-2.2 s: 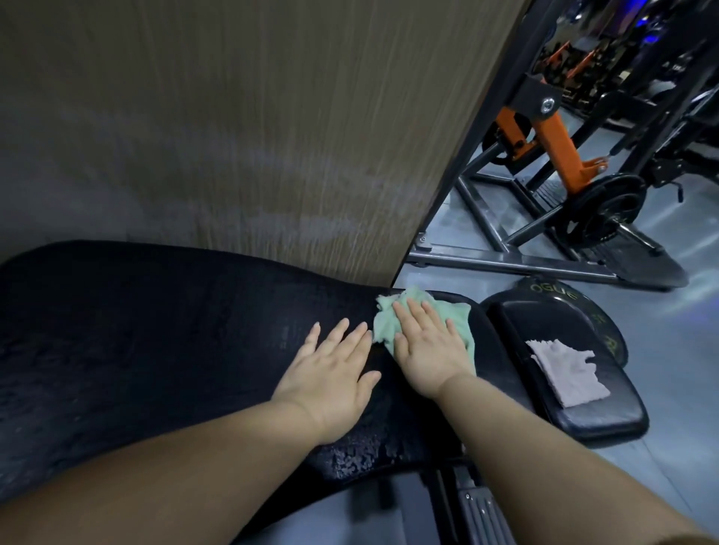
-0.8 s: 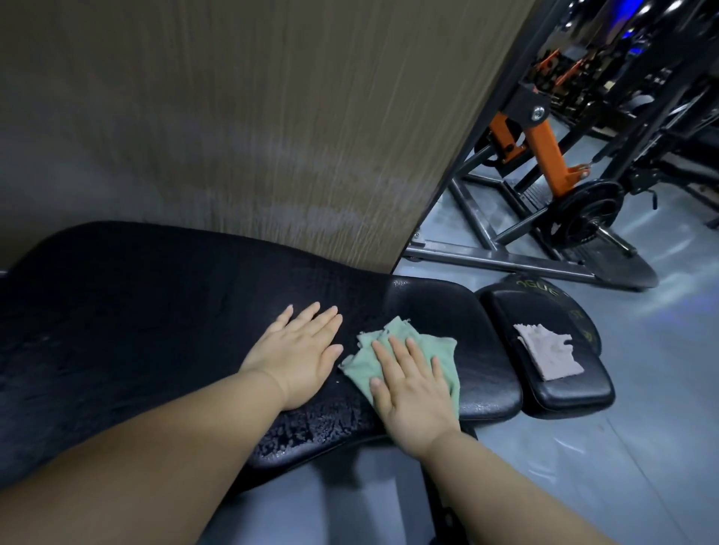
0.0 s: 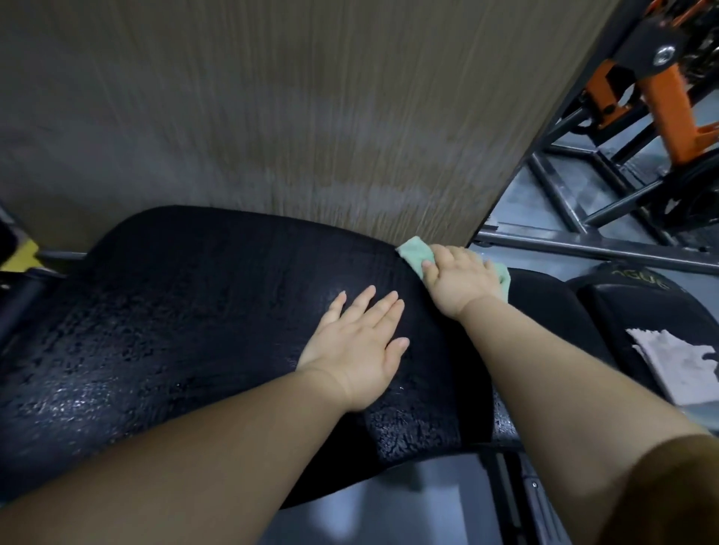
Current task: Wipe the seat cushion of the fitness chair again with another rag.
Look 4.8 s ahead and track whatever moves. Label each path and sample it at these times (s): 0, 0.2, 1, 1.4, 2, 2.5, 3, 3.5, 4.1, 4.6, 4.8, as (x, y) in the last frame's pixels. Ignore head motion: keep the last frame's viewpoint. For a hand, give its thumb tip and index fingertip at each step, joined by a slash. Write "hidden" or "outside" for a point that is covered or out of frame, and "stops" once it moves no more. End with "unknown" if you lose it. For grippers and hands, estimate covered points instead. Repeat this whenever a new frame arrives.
green cleaning rag: (454, 271) (462, 307) (418, 356) (411, 268) (410, 314) (372, 420) (367, 297) (363, 242) (355, 369) (347, 378) (353, 324)
left hand: (402, 332)/(399, 292) (399, 327)/(398, 290) (335, 329)/(343, 288) (336, 325)/(341, 284) (333, 319)/(339, 283) (279, 327)/(294, 290) (275, 321)/(290, 284) (276, 319)/(293, 283) (273, 315)/(291, 281) stops
right hand: (428, 260)/(432, 249) (428, 306)/(436, 275) (378, 364)/(384, 318) (382, 269)/(387, 241) (374, 320)/(383, 282) (331, 457)/(342, 400) (333, 304)/(340, 267) (340, 237)/(347, 219) (312, 398)/(328, 343) (303, 412)/(313, 355) (314, 335)/(323, 289)

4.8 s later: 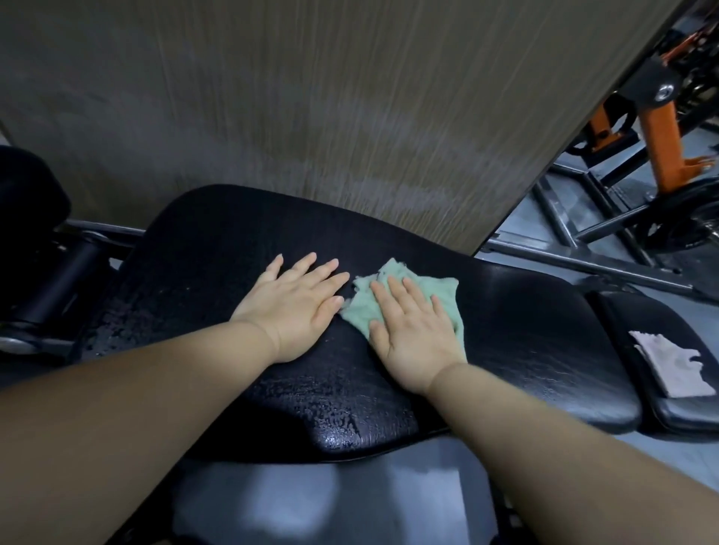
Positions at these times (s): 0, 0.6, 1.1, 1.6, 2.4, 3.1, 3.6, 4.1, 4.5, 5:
green cleaning rag: (406, 307) (400, 251) (340, 378) (333, 389) (323, 244) (302, 296) (259, 391) (255, 278) (256, 224) (238, 244)
left hand: (337, 290)/(347, 264) (336, 292)/(344, 262) (324, 278)/(334, 238) (388, 411)/(391, 341) (360, 243)/(356, 220) (342, 293)/(337, 260) (309, 390)/(310, 335) (300, 274)/(297, 242) (292, 217)/(289, 195) (277, 239)/(278, 214)
right hand: (372, 314)/(376, 274) (373, 254)/(381, 226) (299, 394)/(310, 330) (418, 315)/(396, 293) (381, 293)/(378, 263) (390, 292)/(385, 262) (336, 303)/(341, 270) (323, 271)/(324, 247) (314, 264)/(323, 241) (318, 264)/(323, 238)

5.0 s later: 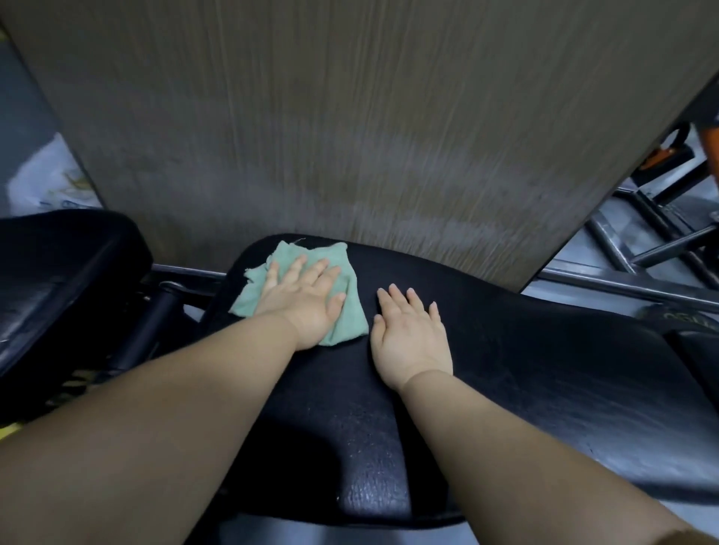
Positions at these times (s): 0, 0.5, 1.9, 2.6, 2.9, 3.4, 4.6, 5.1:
green cleaning rag: (301, 292) (231, 406) (263, 273) (205, 420) (266, 480) (268, 484) (515, 458) (397, 474)
left hand: (339, 287)/(337, 261) (279, 404)/(282, 344) (279, 263)/(277, 240) (240, 416)/(227, 363) (328, 500)/(314, 419) (214, 412)/(240, 379) (343, 481)/(341, 385) (336, 473)/(341, 383)
right hand: (380, 312)/(382, 284) (349, 331)/(358, 298) (331, 345)/(323, 309) (333, 351)/(326, 316) (353, 363)/(335, 333) (238, 475)/(239, 409) outside/(499, 436) outside/(380, 456)

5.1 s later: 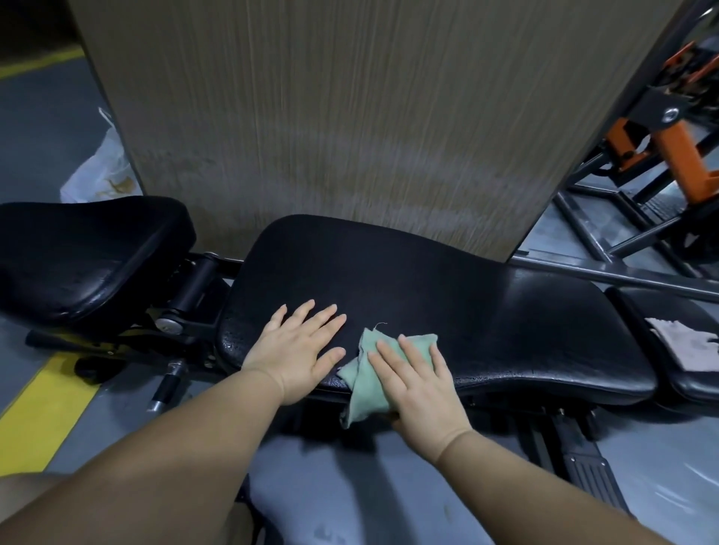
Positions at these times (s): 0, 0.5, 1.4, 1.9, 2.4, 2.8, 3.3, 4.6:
green cleaning rag: (385, 372) (488, 360) (510, 358) (411, 371) (532, 360) (536, 360) (547, 363) (621, 361)
left hand: (341, 347)/(344, 308) (343, 350)/(344, 308) (341, 345)/(344, 310) (341, 344)/(344, 308) (443, 349)/(431, 313) (475, 331)/(466, 303) stops
right hand: (387, 429)/(373, 356) (480, 423)/(475, 343) (503, 406)/(498, 334) (414, 420)/(395, 353) (536, 407)/(523, 342) (524, 406)/(525, 338) (550, 418)/(535, 345) (609, 363)/(629, 344)

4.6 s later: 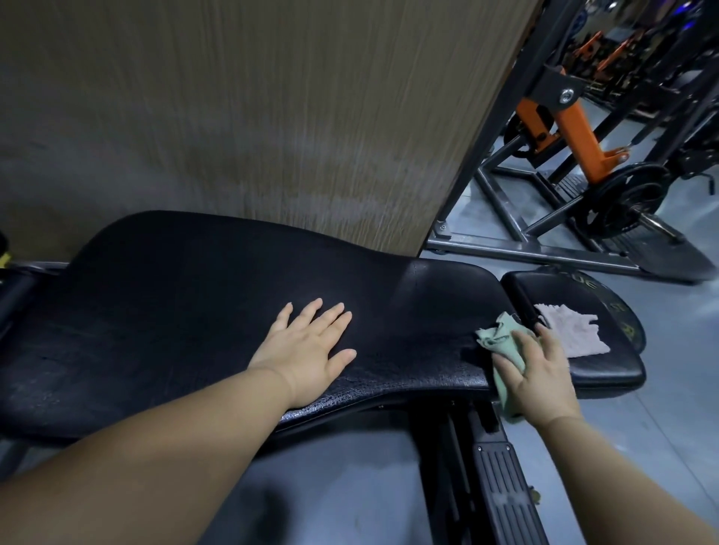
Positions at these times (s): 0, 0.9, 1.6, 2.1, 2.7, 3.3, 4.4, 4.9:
green cleaning rag: (508, 354) (508, 312) (512, 327) (486, 277) (498, 299) (458, 263) (446, 265) (437, 262)
left hand: (353, 344)/(349, 305) (360, 350)/(357, 302) (392, 335)/(388, 290) (402, 324)/(398, 282) (403, 322)/(399, 280) (404, 323)/(398, 280) (317, 289)/(313, 255) (312, 289)/(312, 256)
right hand: (496, 357)/(516, 335) (502, 317)/(513, 319) (512, 338)/(514, 336) (487, 277)/(491, 273) (490, 311)/(499, 295) (457, 261)/(461, 260) (408, 241)/(409, 251) (409, 248)/(408, 258)

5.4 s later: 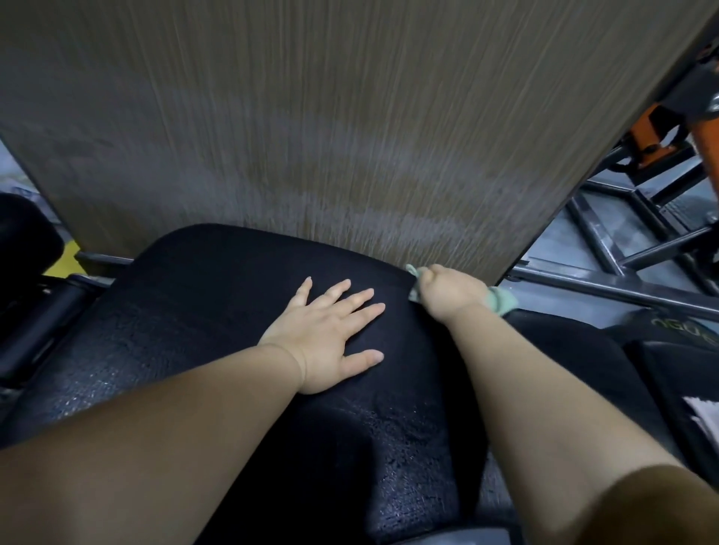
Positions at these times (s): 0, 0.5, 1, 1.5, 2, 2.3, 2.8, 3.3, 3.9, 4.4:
green cleaning rag: (465, 293) (523, 309) (428, 279) (513, 310) (387, 262) (355, 253) (448, 286) (331, 248) (458, 292) (299, 238)
left hand: (381, 350)/(384, 298) (381, 350)/(381, 298) (381, 351)/(383, 298) (372, 348)/(378, 300) (263, 314)/(280, 264) (258, 312)/(279, 263) (263, 311)/(280, 263) (269, 312)/(280, 263) (187, 329)/(221, 283) (180, 328)/(215, 278)
right hand: (427, 271)/(426, 281) (488, 289)/(489, 305) (394, 256)/(393, 266) (472, 287)/(476, 302) (348, 238)/(350, 249) (323, 235)/(333, 252) (410, 258)/(416, 271) (298, 230)/(310, 247) (416, 266)/(430, 278) (254, 222)/(272, 230)

